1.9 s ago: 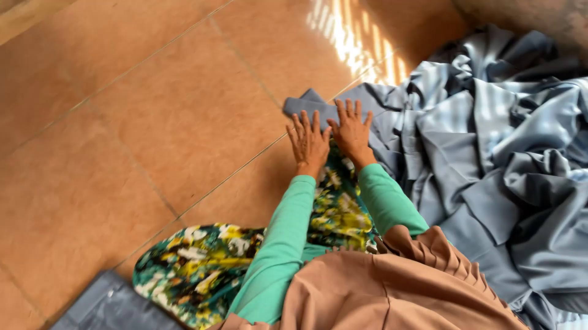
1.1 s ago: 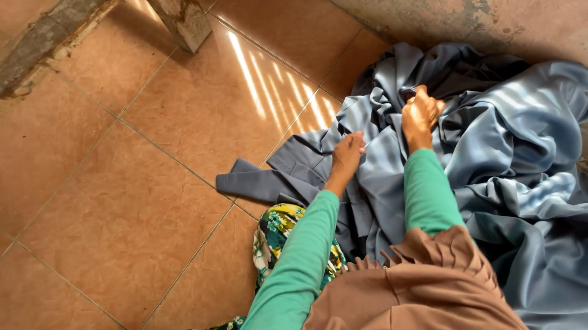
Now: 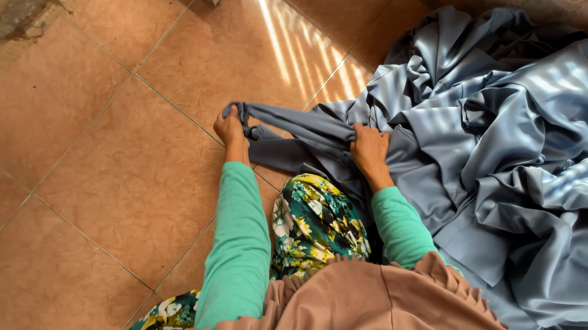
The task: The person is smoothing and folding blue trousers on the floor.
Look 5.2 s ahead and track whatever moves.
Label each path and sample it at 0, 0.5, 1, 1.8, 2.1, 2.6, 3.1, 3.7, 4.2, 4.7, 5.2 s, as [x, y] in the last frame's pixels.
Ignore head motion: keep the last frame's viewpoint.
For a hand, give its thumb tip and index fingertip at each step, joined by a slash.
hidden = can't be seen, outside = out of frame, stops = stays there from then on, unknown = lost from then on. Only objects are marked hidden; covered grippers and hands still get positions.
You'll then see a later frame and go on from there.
blue trousers: [345, 133] [348, 127] [323, 128] [283, 116] [261, 130] [218, 185] [236, 197] [225, 194] [227, 182] [221, 185] [195, 214]
left hand: [233, 105]/[233, 107] [325, 131]/[313, 128] [258, 86]/[260, 96] [260, 145]/[249, 158] [189, 166]/[206, 157] [151, 231]/[147, 209] [164, 263]/[170, 238] [236, 263]/[183, 241] [150, 284]/[148, 273] [183, 249]/[173, 245] [117, 315]/[122, 320]
right hand: [359, 137]/[354, 134] [307, 128]/[306, 110] [320, 162]/[333, 128] [319, 140]/[321, 139] [240, 158]/[252, 160] [193, 192]/[201, 205] [194, 172]/[194, 178] [206, 172]/[198, 179] [172, 196]/[174, 186] [192, 214]/[173, 212] [142, 274]/[138, 277]

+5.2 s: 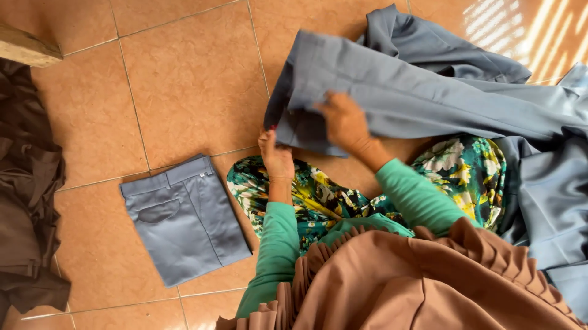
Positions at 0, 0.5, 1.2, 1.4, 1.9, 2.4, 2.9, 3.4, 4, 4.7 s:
blue trousers: [409, 92] [403, 98] [417, 94] [399, 92] [333, 94] [309, 64] [311, 60] [300, 74] [296, 113] [266, 111]
left hand: [271, 130]/[271, 136] [289, 136]/[299, 140] [300, 112]/[300, 117] [252, 106]/[253, 114] [158, 145]/[168, 148] [153, 156]/[170, 153] [188, 126]/[198, 138] [201, 123]/[210, 143] [202, 136]/[214, 156] [182, 144]/[195, 146]
right hand: [327, 110]/[318, 111] [316, 141]/[314, 123] [327, 136]/[329, 132] [339, 126]/[346, 127] [360, 124]/[362, 126] [356, 72]/[358, 74] [346, 71]/[349, 58] [331, 94]/[328, 82] [343, 148]/[352, 143] [330, 131]/[335, 125]

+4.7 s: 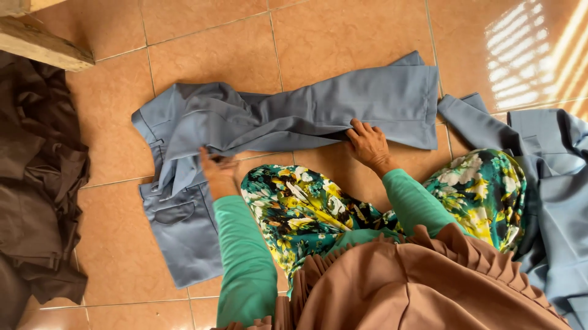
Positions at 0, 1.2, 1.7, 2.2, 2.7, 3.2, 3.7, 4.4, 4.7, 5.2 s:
blue trousers: [285, 119] [297, 92] [298, 117] [297, 120] [297, 121] [296, 109] [296, 120] [297, 115] [326, 108] [348, 108]
left hand: [202, 148]/[214, 151] [155, 116]/[164, 104] [206, 148]/[224, 155] [310, 142]/[290, 130] [354, 161]/[359, 166] [281, 137]/[284, 136] [293, 152]/[291, 160] [299, 148]/[288, 160] [306, 149]/[310, 151] [315, 151]/[318, 156]
right hand: [347, 141]/[352, 136] [427, 58]/[415, 42] [423, 159]/[411, 142] [427, 137]/[451, 119] [420, 136]/[430, 131] [460, 51]/[447, 32] [437, 123]/[441, 116] [418, 113]/[430, 107] [494, 92]/[504, 83] [535, 105]/[546, 102]

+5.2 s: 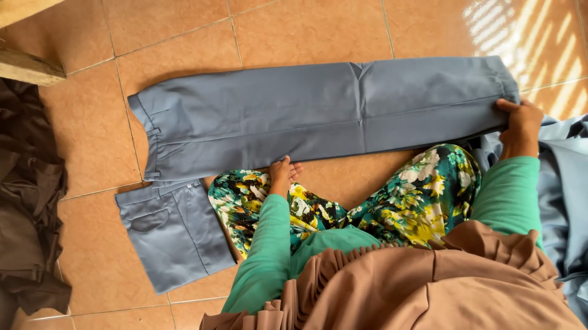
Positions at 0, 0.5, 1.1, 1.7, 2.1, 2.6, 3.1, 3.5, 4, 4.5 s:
blue trousers: [317, 112] [362, 103] [298, 111] [286, 113] [283, 115] [288, 114] [287, 110] [283, 111] [300, 113] [322, 115]
left hand: [287, 156]/[292, 160] [317, 139]/[319, 138] [307, 136]/[298, 132] [318, 145]/[312, 126] [317, 146]/[313, 127] [318, 145]/[315, 126] [317, 145]/[313, 126] [315, 143]/[311, 124] [340, 147]/[335, 130] [287, 127]/[309, 121]
right hand: [496, 101]/[507, 98] [542, 19]/[563, 2] [364, 128]/[363, 115] [349, 121]/[354, 101] [326, 114]/[330, 93] [393, 64]/[411, 45] [400, 116]/[409, 98] [417, 118]/[430, 116] [452, 102]/[454, 106] [321, 132]/[324, 120]

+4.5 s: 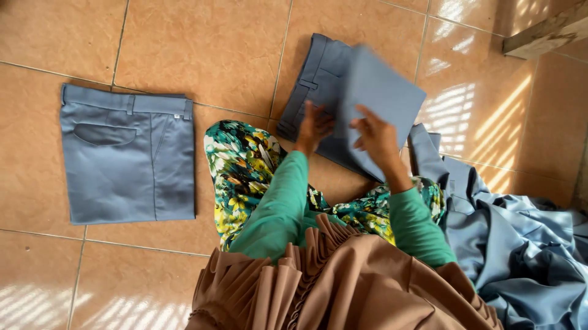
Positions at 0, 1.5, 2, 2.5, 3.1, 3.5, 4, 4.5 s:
blue trousers: [354, 105] [341, 107] [342, 105] [345, 104] [346, 110] [345, 111] [351, 114] [325, 122]
left hand: [310, 102]/[325, 107] [322, 128]/[320, 108] [320, 129]/[319, 109] [320, 128]/[319, 108] [322, 129]/[321, 110] [299, 121]/[290, 103] [311, 139]/[289, 132] [306, 135]/[292, 129]
right hand: [360, 119]/[363, 110] [376, 121]/[386, 110] [354, 96]/[364, 80] [336, 122]/[347, 105] [347, 147]/[360, 132] [367, 143]/[380, 131] [351, 168]/[377, 142] [350, 171]/[353, 145]

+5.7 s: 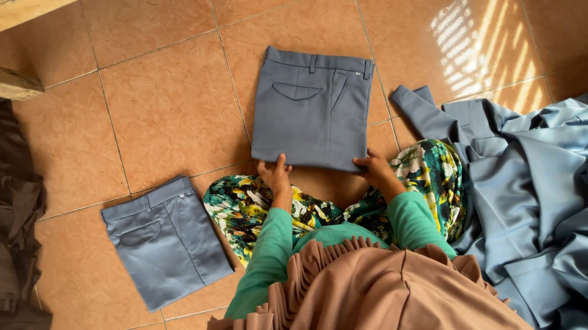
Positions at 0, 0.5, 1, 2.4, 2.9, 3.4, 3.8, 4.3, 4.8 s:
blue trousers: [312, 110] [311, 120] [313, 118] [313, 120] [283, 139] [133, 235] [173, 240] stops
left hand: [283, 154]/[264, 158] [321, 170]/[307, 146] [331, 183]/[314, 150] [323, 163]/[320, 175] [265, 167]/[254, 160] [152, 278]/[147, 273] [206, 277]/[198, 280] [211, 278]/[201, 294] [208, 283]/[188, 298]
right hand: [353, 159]/[360, 145] [357, 120]/[364, 118] [366, 113]/[370, 115] [340, 158]/[361, 141] [341, 108]/[349, 116] [159, 159]/[156, 144] [194, 193]/[201, 177] [193, 193]/[176, 175] [205, 195]/[191, 181]

